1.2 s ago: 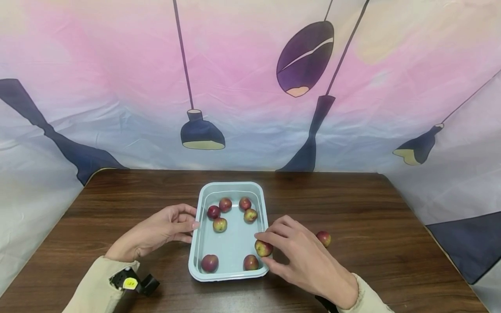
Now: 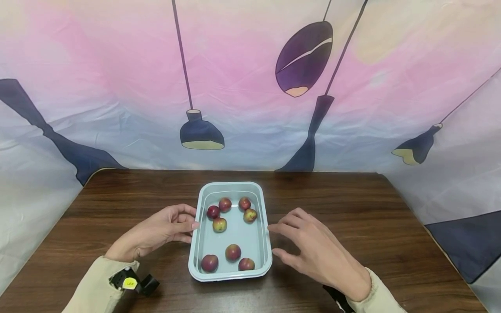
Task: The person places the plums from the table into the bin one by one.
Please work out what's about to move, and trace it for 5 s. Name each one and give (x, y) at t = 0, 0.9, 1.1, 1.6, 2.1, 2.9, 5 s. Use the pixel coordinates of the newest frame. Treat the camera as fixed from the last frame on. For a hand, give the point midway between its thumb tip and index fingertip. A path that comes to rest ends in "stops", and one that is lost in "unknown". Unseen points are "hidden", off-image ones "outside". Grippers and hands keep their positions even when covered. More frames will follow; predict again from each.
right hand: (264, 242) (284, 230) (288, 229) (297, 226) (302, 226) (309, 238) (316, 239)

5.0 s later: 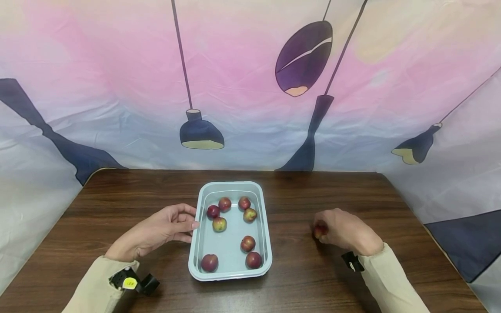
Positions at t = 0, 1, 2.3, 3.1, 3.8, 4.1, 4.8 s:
red and yellow plum: (321, 230) (315, 226) (307, 219) (299, 220) (288, 221) (282, 223) (269, 230)
right hand: (316, 239) (310, 231) (296, 222) (290, 222) (277, 222) (272, 224) (260, 233)

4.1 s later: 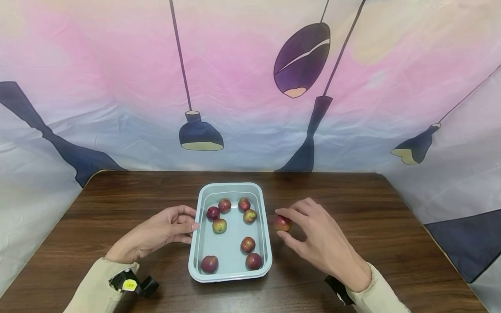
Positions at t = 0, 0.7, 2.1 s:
red and yellow plum: (282, 223) (269, 230) (226, 267)
right hand: (271, 225) (259, 233) (259, 229)

